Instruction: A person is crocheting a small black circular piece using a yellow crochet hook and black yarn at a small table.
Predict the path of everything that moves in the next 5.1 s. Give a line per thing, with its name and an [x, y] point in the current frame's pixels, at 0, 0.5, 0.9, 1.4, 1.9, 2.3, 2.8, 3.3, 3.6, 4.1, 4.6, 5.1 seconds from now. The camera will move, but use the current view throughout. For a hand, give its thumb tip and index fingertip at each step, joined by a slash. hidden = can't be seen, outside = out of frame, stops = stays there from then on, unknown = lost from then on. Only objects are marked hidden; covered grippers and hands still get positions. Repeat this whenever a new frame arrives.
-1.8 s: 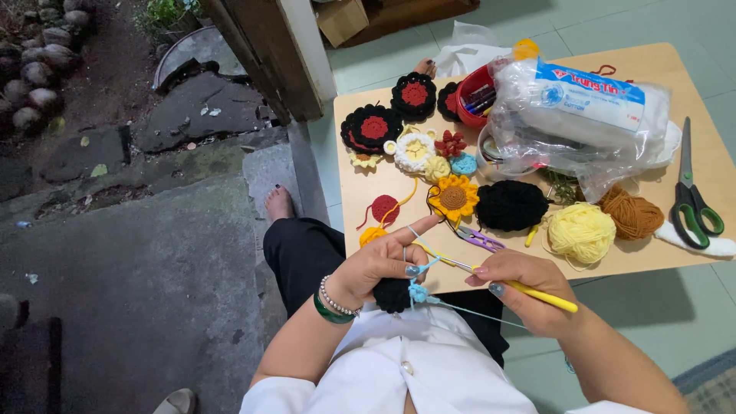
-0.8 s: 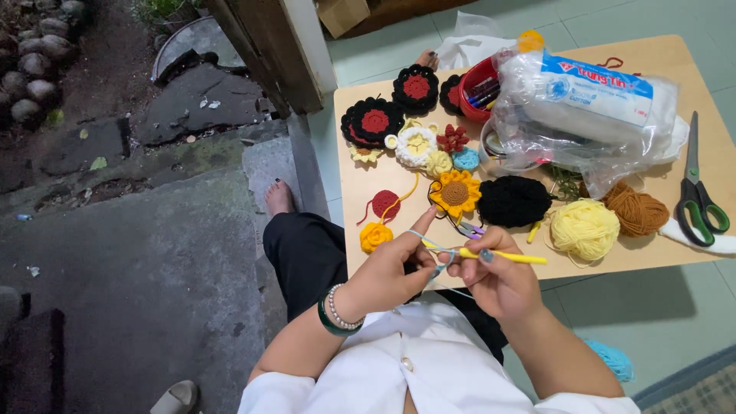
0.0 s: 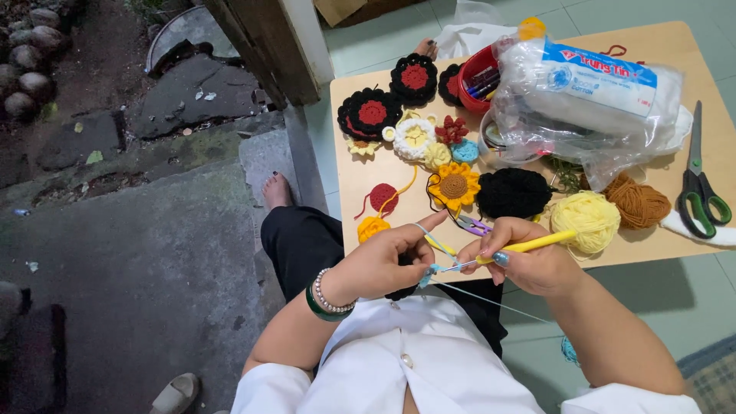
yellow crochet hook: [509, 250] [510, 254] [512, 255] [511, 258] [511, 261] [510, 265] [491, 283] [488, 277] [507, 247] [509, 252] [497, 240] [492, 235]
light blue crochet piece: [428, 276] [428, 265] [426, 263] [429, 266] [428, 265] [429, 266] [428, 256] stops
left hand: [422, 267]/[437, 206] [424, 265]/[437, 207] [419, 253]/[432, 202] [421, 252]/[434, 200] [421, 251]/[432, 199] [422, 252]/[432, 199] [421, 251]/[425, 196] [419, 249]/[412, 193] [424, 256]/[428, 199] [422, 250]/[423, 193] [427, 250]/[419, 192] [422, 244]/[423, 194]
right hand: [495, 255]/[488, 258] [491, 257]/[485, 258] [492, 258]/[484, 258] [490, 261]/[482, 261] [490, 263]/[482, 262] [488, 263]/[481, 263] [468, 272]/[461, 268] [467, 268]/[461, 266] [492, 248]/[487, 248] [487, 256]/[479, 254] [481, 241]/[475, 235] [472, 234]/[467, 227]

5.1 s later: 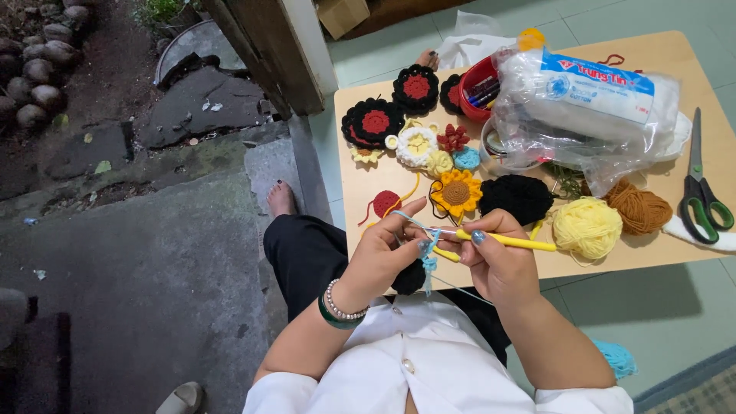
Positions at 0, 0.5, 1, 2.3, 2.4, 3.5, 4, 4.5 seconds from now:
yellow crochet hook: [492, 238] [489, 242] [496, 236] [468, 239] [470, 241] [494, 248] [493, 254] [489, 272]
left hand: [424, 248]/[424, 198] [426, 259]/[426, 197] [429, 266]/[439, 205] [417, 247]/[422, 210] [417, 248]/[422, 208] [424, 253]/[437, 208] stops
right hand: [473, 238]/[468, 231] [475, 243]/[467, 239] [486, 239]/[480, 235] [456, 239]/[456, 235] [458, 240]/[457, 236] [477, 252]/[470, 250] [477, 254]/[470, 250] [471, 264]/[461, 258]

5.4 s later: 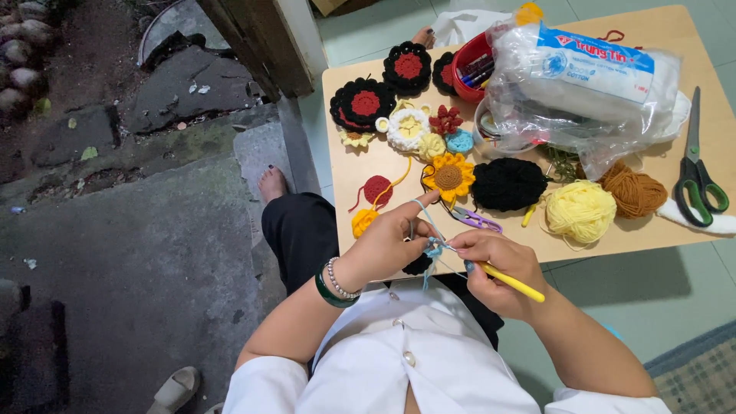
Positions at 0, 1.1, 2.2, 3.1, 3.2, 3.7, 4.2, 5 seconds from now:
yellow crochet hook: [489, 270] [488, 269] [469, 274] [461, 275] [459, 274] [464, 279] [472, 280] [461, 286]
light blue crochet piece: [434, 247] [434, 247] [437, 236] [443, 239] [442, 241] [430, 244] [429, 243] [439, 261]
left hand: [422, 246]/[435, 194] [424, 245]/[437, 193] [429, 239]/[440, 223] [431, 243]/[425, 190] [433, 247]/[434, 197] [419, 245]/[439, 206] [417, 242]/[437, 203] [440, 266]/[451, 220]
right hand: [469, 262]/[460, 257] [472, 260]/[462, 255] [452, 261]/[449, 260] [451, 254]/[446, 250] [449, 254]/[443, 252] [443, 268]/[439, 277] [450, 273]/[451, 280] [444, 269]/[442, 273]

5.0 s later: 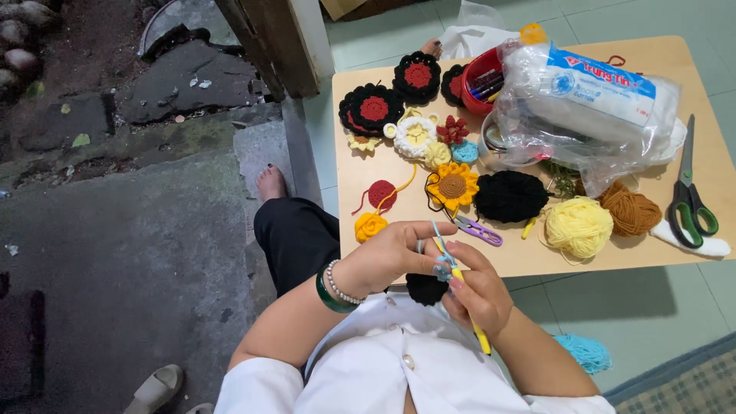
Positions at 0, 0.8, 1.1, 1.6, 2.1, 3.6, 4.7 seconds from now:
yellow crochet hook: [465, 293] [486, 303] [493, 306] [500, 304] [490, 253] [494, 244] [496, 250]
left hand: [445, 273]/[457, 229] [433, 268]/[452, 224] [432, 269]/[454, 226] [431, 263]/[456, 233] [443, 267]/[462, 230] [441, 251]/[437, 200] [445, 277]/[438, 200]
right hand: [448, 276]/[447, 279] [457, 295]/[460, 308] [460, 296]/[467, 307] [492, 292]/[477, 293] [487, 254]/[481, 248] [482, 242]/[479, 236] [490, 254]/[479, 251]

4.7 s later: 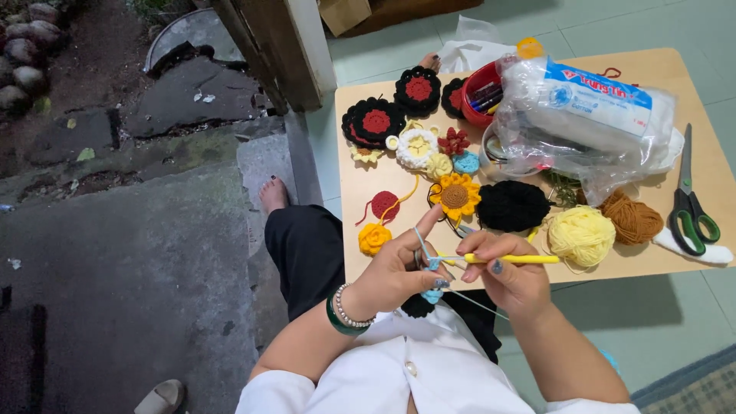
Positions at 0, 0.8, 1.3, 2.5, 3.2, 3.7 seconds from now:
yellow crochet hook: [496, 259] [497, 255] [486, 270] [491, 260] [489, 248] [498, 255]
light blue crochet piece: [434, 285] [430, 298] [438, 293] [443, 265] [446, 267] [443, 272]
left hand: [446, 286]/[437, 211] [442, 300]/[458, 236] [450, 283]/[458, 227] [436, 264]/[434, 219] [443, 265]/[430, 207] [442, 259]/[436, 208]
right hand: [490, 263]/[479, 260] [498, 256]/[483, 265] [479, 268]/[476, 259] [486, 258]/[483, 248] [489, 245]/[485, 238] [496, 255]/[489, 252]

